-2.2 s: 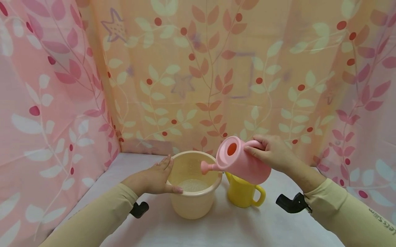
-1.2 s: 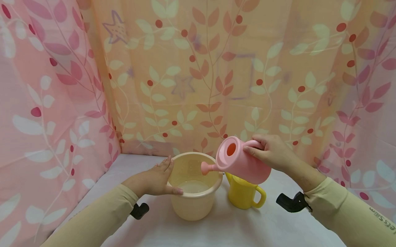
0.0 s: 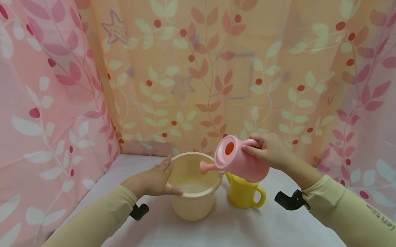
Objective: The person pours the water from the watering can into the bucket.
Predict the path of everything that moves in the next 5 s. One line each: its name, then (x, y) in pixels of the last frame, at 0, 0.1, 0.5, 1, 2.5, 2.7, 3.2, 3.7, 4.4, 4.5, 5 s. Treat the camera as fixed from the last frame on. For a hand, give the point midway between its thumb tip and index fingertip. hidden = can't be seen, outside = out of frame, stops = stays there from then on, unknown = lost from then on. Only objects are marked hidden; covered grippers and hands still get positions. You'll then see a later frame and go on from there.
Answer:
pink watering can: (242, 159) (242, 159) (242, 159) (240, 160) (238, 159) (237, 157) (234, 157) (230, 158) (229, 158) (228, 158) (225, 157)
right hand: (245, 152) (246, 152) (245, 152) (241, 153) (236, 149) (236, 149) (228, 149) (223, 148) (219, 146) (219, 145) (216, 145)

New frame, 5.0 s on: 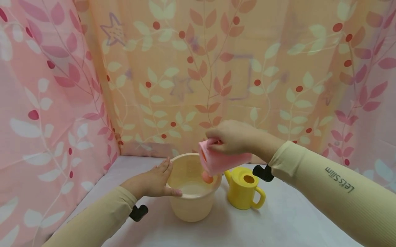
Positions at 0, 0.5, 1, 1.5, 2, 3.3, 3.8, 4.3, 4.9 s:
pink watering can: (224, 158) (226, 158) (226, 158) (225, 157) (225, 156) (231, 157) (235, 159) (237, 168) (250, 169)
right hand: (214, 146) (216, 147) (217, 146) (215, 147) (216, 147) (228, 149) (237, 151) (245, 158) (268, 159)

